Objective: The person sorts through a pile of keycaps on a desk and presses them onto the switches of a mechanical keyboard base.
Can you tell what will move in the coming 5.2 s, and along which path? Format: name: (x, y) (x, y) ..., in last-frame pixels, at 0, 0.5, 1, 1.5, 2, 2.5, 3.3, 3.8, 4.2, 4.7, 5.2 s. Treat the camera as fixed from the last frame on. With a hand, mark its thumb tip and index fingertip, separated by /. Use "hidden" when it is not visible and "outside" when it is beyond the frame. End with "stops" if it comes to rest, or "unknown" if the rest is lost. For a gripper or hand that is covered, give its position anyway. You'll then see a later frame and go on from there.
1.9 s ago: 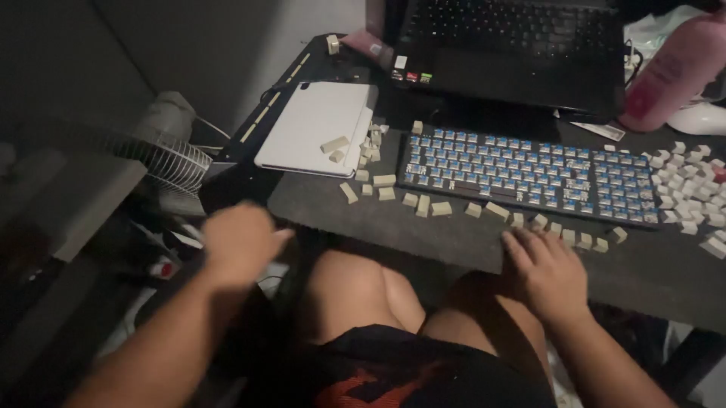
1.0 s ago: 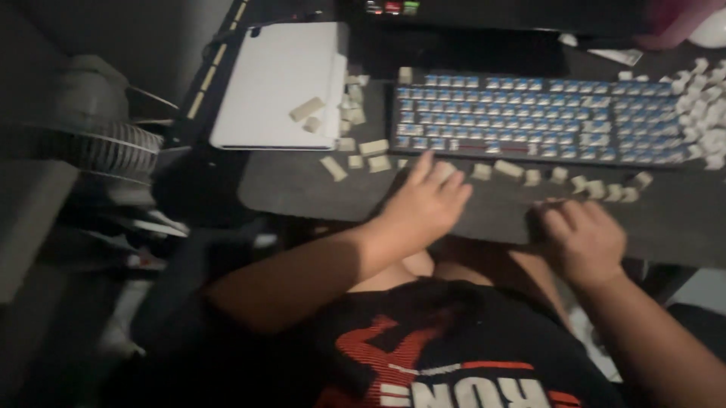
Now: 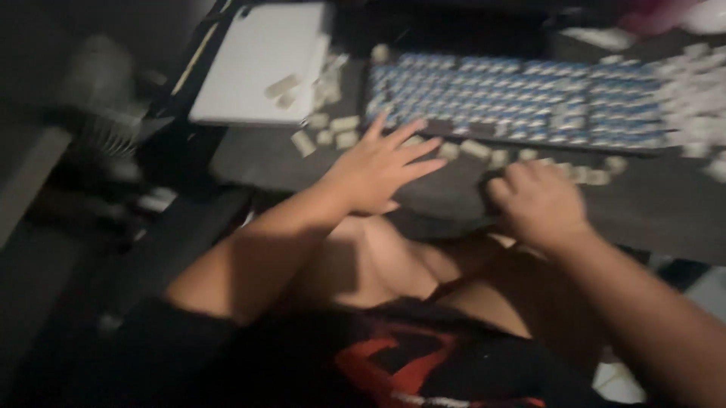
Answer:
beige keycap: hidden hidden hidden hidden hidden hidden (351, 109) (418, 111) (442, 122) (450, 176) hidden
beige keycap: hidden hidden hidden hidden hidden hidden hidden (359, 108) (412, 151) (428, 182) (426, 182)
left hand: (393, 210)/(442, 161) (395, 159)/(402, 120) (307, 90)/(301, 58) (280, 94)/(295, 72) (310, 109)/(324, 83) (316, 100)/(326, 74) (315, 91)/(311, 50) (357, 115)/(365, 86) (409, 155)/(429, 126) (420, 183)/(417, 167) (299, 79)/(311, 63)
right hand: (501, 209)/(503, 195) (497, 229)/(481, 209) (466, 234)/(479, 180) (475, 192)/(493, 175) (384, 136)/(383, 113) (336, 117)/(346, 101) (354, 113)/(348, 78) (426, 122)/(450, 73) (447, 134)/(468, 92) (461, 190)/(459, 143) (466, 169)/(460, 141)

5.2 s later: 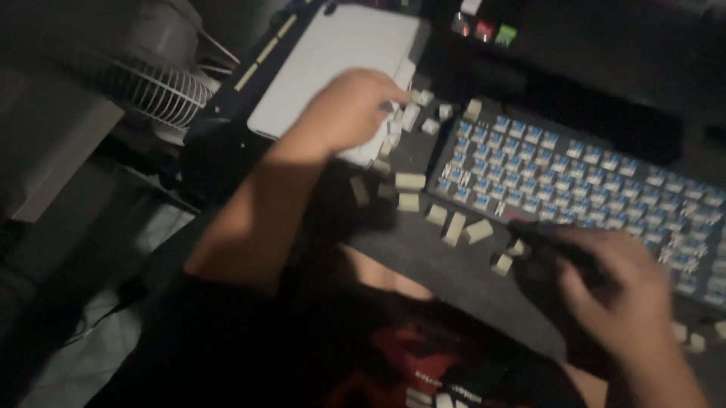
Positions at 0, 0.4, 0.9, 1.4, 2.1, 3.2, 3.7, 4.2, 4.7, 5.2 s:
beige keycap: (503, 264) (503, 264) (503, 264) (503, 264) (503, 264) (503, 264) (503, 264) (534, 279) stops
beige keycap: hidden hidden hidden (569, 222) (535, 301) (558, 292) (581, 296) (571, 295) (569, 293) (561, 286)
long beige keycap: (410, 117) (424, 119) (444, 121) (465, 124) (478, 257) hidden hidden hidden hidden hidden
left hand: (387, 109)/(406, 95) (407, 131)/(424, 110) (408, 125)/(419, 117) (457, 137)/(468, 119) (470, 269)/(491, 253) (553, 301)/(577, 276) (526, 289)/(540, 272) (530, 289)/(564, 267) stops
right hand: (566, 271)/(567, 236) (461, 183)/(453, 147) (448, 131)/(443, 128) (574, 225)/(582, 213) (531, 312)/(538, 296) (563, 290)/(578, 284) (567, 301)/(579, 289) (568, 306)/(570, 277) (556, 301)/(579, 285) (553, 294)/(573, 272)

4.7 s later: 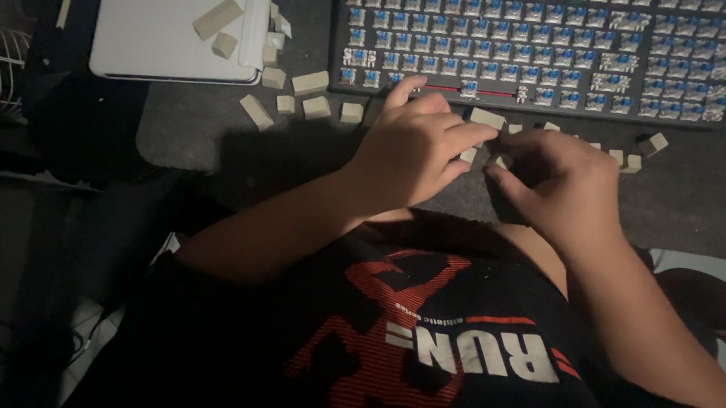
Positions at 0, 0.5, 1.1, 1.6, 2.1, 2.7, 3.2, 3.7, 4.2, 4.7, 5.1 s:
beige keycap: (467, 154) (469, 154) (466, 148) (433, 153) stops
beige keycap: (501, 162) (491, 156) (486, 150) (475, 160) stops
beige keycap: hidden hidden hidden hidden hidden hidden (452, 75) (496, 151) (510, 167) (512, 152) (502, 169)
beige keycap: hidden hidden hidden hidden hidden hidden hidden (467, 181) (471, 183) (441, 179) (416, 161)
left hand: (465, 169)/(490, 131) (466, 169)/(490, 132) (465, 163)/(488, 126) outside outside outside (436, 82)/(459, 54) (488, 171)/(477, 173) (486, 179)/(490, 173) (434, 188)/(453, 168) (419, 176)/(429, 143)
right hand: (493, 173)/(514, 148) (488, 167)/(506, 135) (488, 165)/(500, 126) (495, 145)/(514, 129) (489, 157)/(499, 132) (491, 145)/(500, 125) (501, 140)/(531, 114) (495, 177)/(517, 128) (496, 179)/(510, 155) (496, 166)/(522, 152) (512, 194)/(508, 149)

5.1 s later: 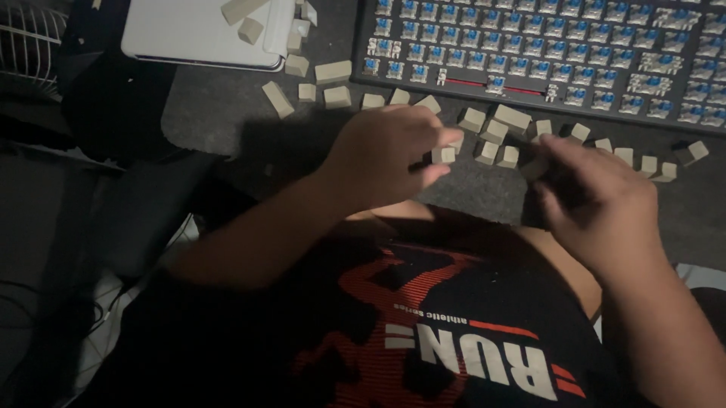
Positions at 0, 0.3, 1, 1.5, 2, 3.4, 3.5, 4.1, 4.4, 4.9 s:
long beige keycap: hidden hidden hidden hidden (423, 133) (403, 133) stops
beige keycap: (533, 168) (530, 168) (533, 167) (534, 164) hidden hidden hidden hidden (560, 176) (560, 176)
beige keycap: (444, 155) (440, 159) (434, 164) (438, 132) stops
beige keycap: hidden hidden hidden hidden hidden hidden hidden outside (595, 149) (583, 184)
left hand: (445, 171)/(457, 138) (444, 180)/(443, 152) (436, 182)/(434, 153) (431, 154)/(431, 104) (411, 147)/(416, 127) (278, 31)/(287, 28) (278, 30)/(287, 28) (276, 18)/(275, 19) (271, 25)/(271, 29) (291, 21)/(285, 21)
right hand: (542, 194)/(542, 147) (536, 184)/(558, 131) (531, 185)/(576, 116) (535, 182)/(560, 134) (537, 175)/(553, 148) (306, 7)/outside (306, 5)/outside (414, 8)/outside (610, 147)/(604, 139) (631, 195)/(645, 180)

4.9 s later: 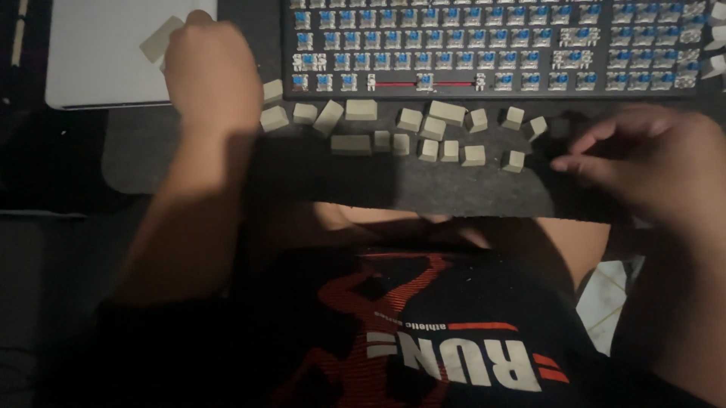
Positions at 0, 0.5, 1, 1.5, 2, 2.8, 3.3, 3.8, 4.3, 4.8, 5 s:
beige keycap: (514, 161) (514, 161) (514, 161) (511, 166) (512, 166) (515, 169) (515, 169) (515, 169) (517, 181) (512, 170) (512, 170)
beige keycap: hidden (238, 46) (408, 169) (449, 180) (456, 188) (448, 185) (446, 185) stops
left hand: (226, 48)/(221, 49) (233, 51)/(228, 34) (398, 167)/(404, 146) (441, 186)/(445, 165) (445, 192)/(447, 177) (438, 191)/(445, 170) (435, 191)/(441, 174) (431, 192)/(437, 175) stops
right hand: (565, 169)/(575, 153) (580, 174)/(592, 142) (550, 173)/(552, 147) (497, 180)/(521, 145) (507, 183)/(530, 157) (535, 191)/(546, 146) (506, 195)/(535, 153) (548, 171)/(528, 151) (503, 211)/(525, 172) (535, 203)/(554, 146) (547, 201)/(570, 144)

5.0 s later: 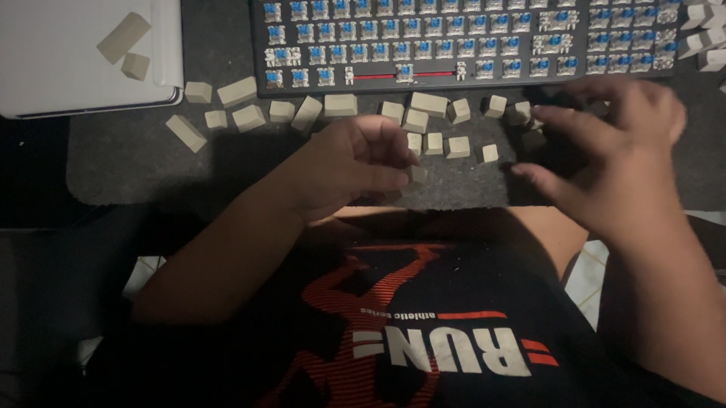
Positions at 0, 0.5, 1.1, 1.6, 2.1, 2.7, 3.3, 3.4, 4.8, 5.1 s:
beige keycap: (533, 138) (533, 138) (533, 138) (533, 138) (533, 138) (533, 138) (503, 158) (502, 157) (440, 164) (444, 156)
beige keycap: (416, 175) (416, 178) (416, 177) (417, 177) (416, 178) (413, 186) (415, 190) (415, 191) (423, 180) (426, 168)
left hand: (406, 182)/(409, 164) (406, 184)/(411, 165) (406, 183)/(411, 161) (405, 183)/(411, 164) (405, 186)/(409, 166) (399, 190)/(405, 169) (401, 195)/(408, 172) (401, 194)/(407, 172) (418, 178)/(422, 151) (418, 162)/(427, 146)
right hand: (524, 178)/(543, 117) (516, 170)/(490, 151) (507, 175)/(488, 111) (492, 174)/(484, 98) (563, 158)/(562, 95) (563, 162)/(570, 102) (509, 176)/(509, 123) (506, 175)/(509, 121) (441, 183)/(451, 149) (441, 174)/(461, 151)

